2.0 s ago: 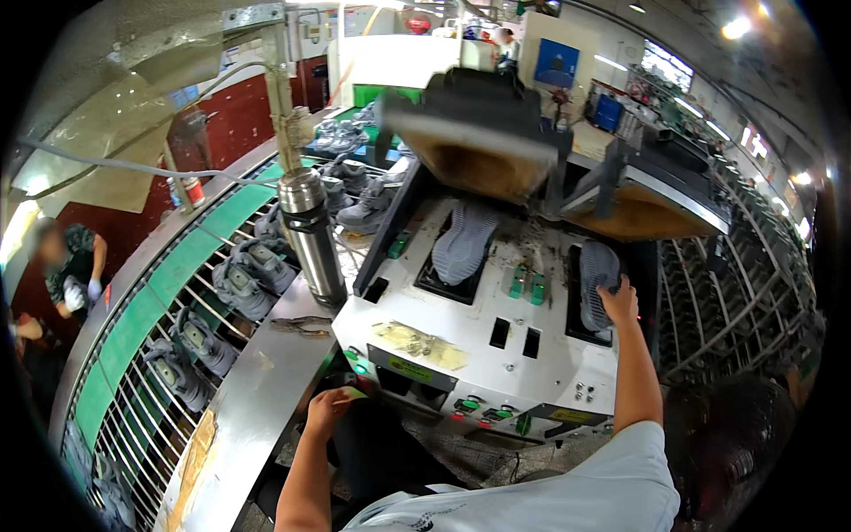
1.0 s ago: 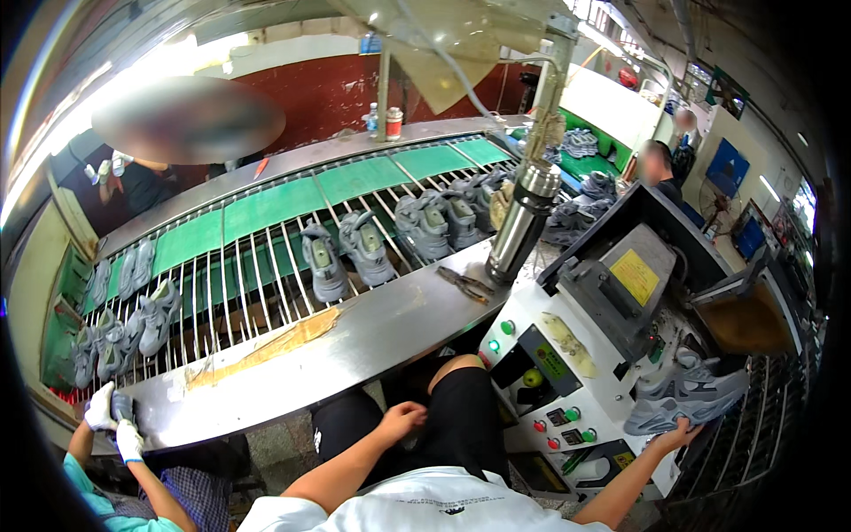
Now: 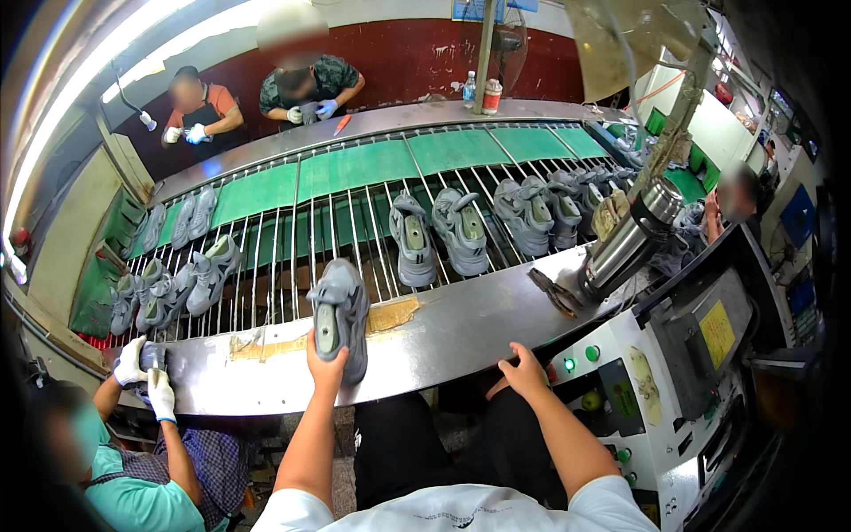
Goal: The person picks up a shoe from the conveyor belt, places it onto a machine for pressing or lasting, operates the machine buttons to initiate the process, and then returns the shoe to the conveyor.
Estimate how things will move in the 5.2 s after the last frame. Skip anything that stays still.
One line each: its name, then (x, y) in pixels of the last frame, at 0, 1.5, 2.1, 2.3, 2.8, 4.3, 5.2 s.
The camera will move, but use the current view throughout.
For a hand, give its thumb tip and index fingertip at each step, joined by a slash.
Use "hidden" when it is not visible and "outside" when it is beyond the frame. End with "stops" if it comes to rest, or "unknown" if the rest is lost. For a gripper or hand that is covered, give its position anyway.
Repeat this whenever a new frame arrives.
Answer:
gray sneaker on a green last: (339, 317) (369, 233) stops
left hand: (344, 349)/(317, 328) (309, 278)/(310, 278) (344, 306)/(340, 306) (344, 306)/(341, 308) (342, 305)/(339, 308) (343, 300)/(341, 303) (347, 303)/(345, 306)
right hand: (501, 364)/(513, 344) (458, 309)/(464, 290) (455, 307)/(462, 290) unknown

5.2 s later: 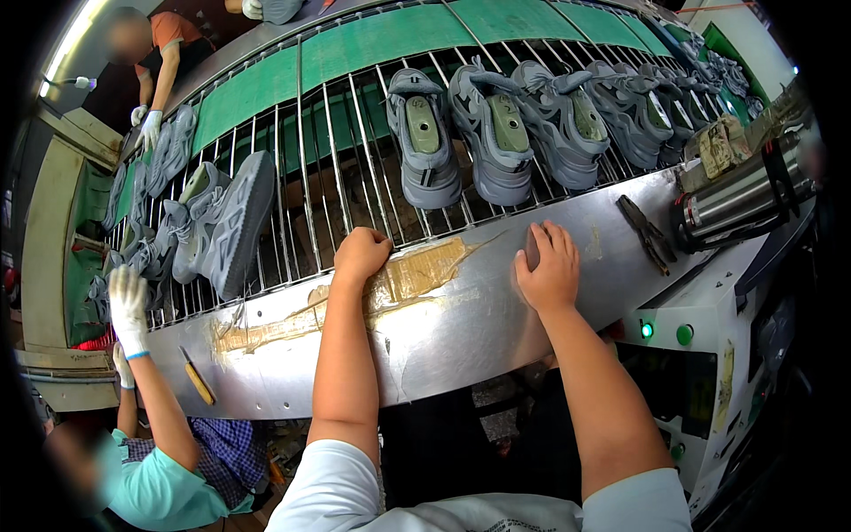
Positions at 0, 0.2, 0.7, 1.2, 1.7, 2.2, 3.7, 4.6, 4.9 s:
gray sneaker on a green last: (237, 223) (237, 223) (237, 223) (237, 223) (237, 223) (237, 223) (241, 212) (460, 501) (716, 505)
left hand: (387, 244)/(384, 246) (385, 245)/(380, 247) (378, 241)/(376, 243) (388, 244)/(380, 247) (378, 242)/(375, 243) (356, 232)/(359, 239) (256, 236)/(249, 197) (380, 504)/(473, 434) (597, 450)/(596, 446)

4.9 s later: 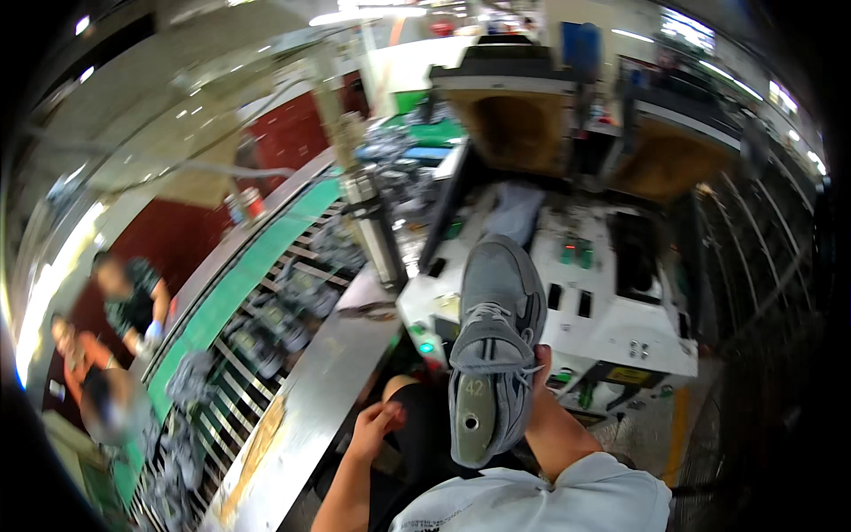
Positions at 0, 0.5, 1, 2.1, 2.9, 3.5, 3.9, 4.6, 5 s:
gray sneaker on a green last: (513, 213) (513, 213) (513, 213) (513, 213) (512, 218) (418, 310) (254, 458) (239, 376) (241, 370)
gray sneaker on a green last: (496, 346) (651, 264) (633, 232) (639, 221) stops
left hand: (391, 408)/(399, 408) (370, 445)/(372, 448) (374, 445)/(378, 447) (542, 399)/(542, 402) (308, 462)/(310, 465) (360, 426)/(342, 406) (271, 472)/(253, 470) (262, 386)/(238, 389) (223, 397)/(213, 401)
right hand: (533, 344)/(496, 329) (670, 283)/(678, 258) (634, 219)/(648, 211) (635, 415)/(633, 420) (502, 210)/(538, 199) (438, 352)/(426, 320) (321, 445)/(308, 428) (301, 400)/(301, 393) (304, 400)/(306, 397)

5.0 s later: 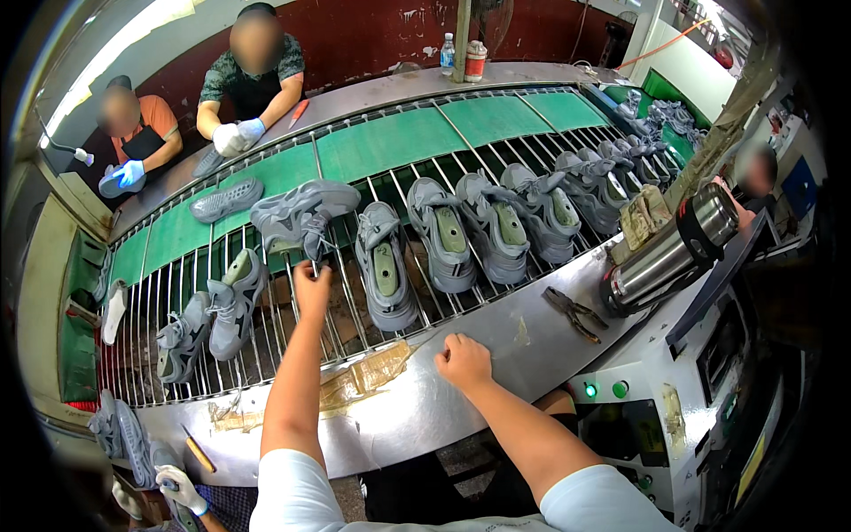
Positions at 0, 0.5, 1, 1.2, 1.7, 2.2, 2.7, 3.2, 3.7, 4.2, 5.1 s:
gray sneaker on a green last: (302, 215) (302, 217) (425, 467) outside (605, 519) (737, 372) (730, 343) (737, 347) (737, 347) hidden hidden
left hand: (328, 268)/(310, 262) (302, 231)/(302, 244) (315, 478)/(356, 462) outside (528, 521)/(544, 526) (401, 389)/(398, 401) (397, 400)/(390, 409) (407, 393)/(407, 386) (594, 402)/(596, 397) (375, 419)/(361, 417) (503, 473)/(501, 454)
right hand: (446, 352)/(453, 351) (438, 352)/(446, 352) (392, 461)/(438, 402) outside/(531, 465) outside/(595, 494) (748, 378)/(762, 361) (735, 327)/(749, 330) (704, 428)/(717, 418) (699, 508)/(709, 503) (746, 435)/(757, 431) (692, 504)/(712, 490)

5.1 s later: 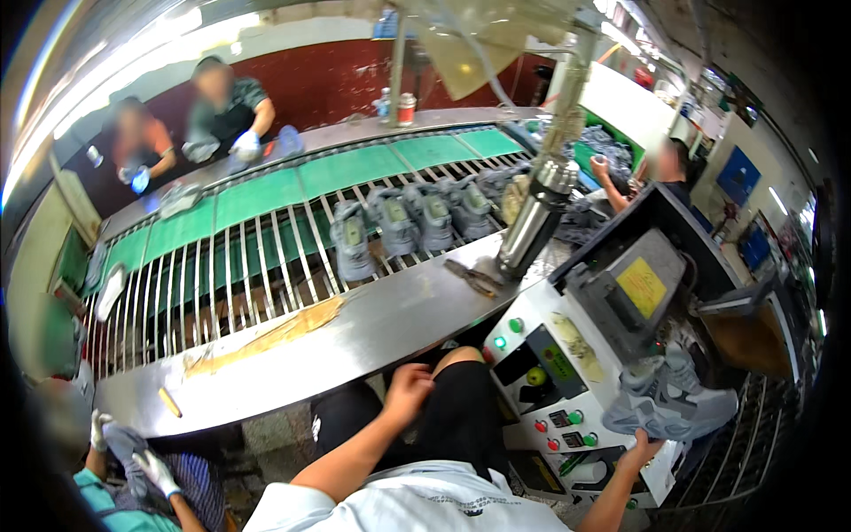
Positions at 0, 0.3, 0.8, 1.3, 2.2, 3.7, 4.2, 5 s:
gray sneaker on a green last: (669, 400) (477, 330) (276, 342) (287, 279) (301, 260) stops
left hand: (427, 383)/(424, 369) (422, 370)/(425, 340) (293, 375)/(258, 361) (296, 286)/(268, 280) (254, 333)/(253, 335) (275, 308)/(272, 313) (276, 312)/(273, 317) (257, 299)/(261, 304)
right hand: (641, 430)/(663, 420) (490, 384)/(483, 352) (434, 371)/(442, 388) (437, 370)/(446, 391) (445, 370)/(452, 388) (386, 298)/(390, 294) stops

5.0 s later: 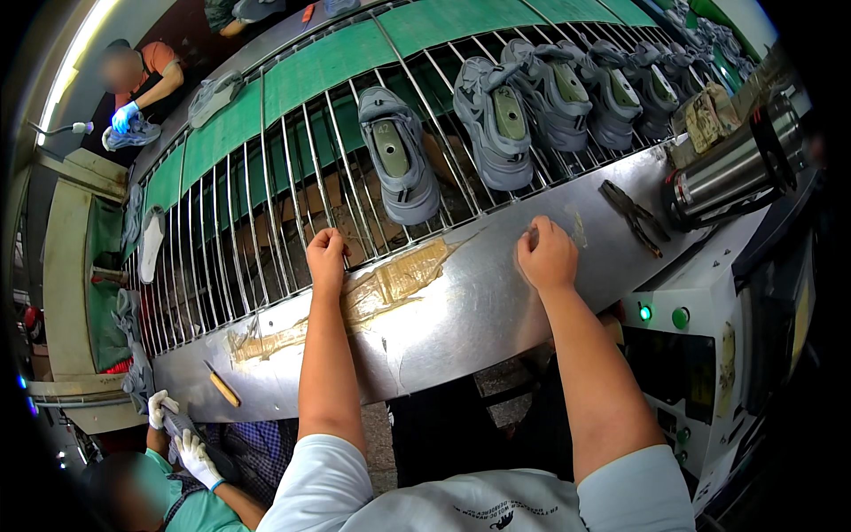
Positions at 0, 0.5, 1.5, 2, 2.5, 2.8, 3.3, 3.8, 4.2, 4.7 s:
left hand: (336, 230)/(343, 238) (332, 232)/(334, 235) (331, 207)/(329, 206) (331, 198)/(325, 197) (326, 210)/(329, 221) (325, 198)/(330, 206) (304, 195)/(311, 202) (316, 254)/(325, 271) (314, 263)/(321, 270) (400, 316)/(413, 339)
right hand: (530, 234)/(538, 231) (528, 235)/(535, 230) (522, 239)/(531, 234) (520, 241)/(529, 236) (520, 241)/(528, 236) (521, 241)/(528, 236) (521, 241)/(528, 236) (520, 242)/(527, 236) (520, 246)/(526, 247) (641, 397)/(644, 393)

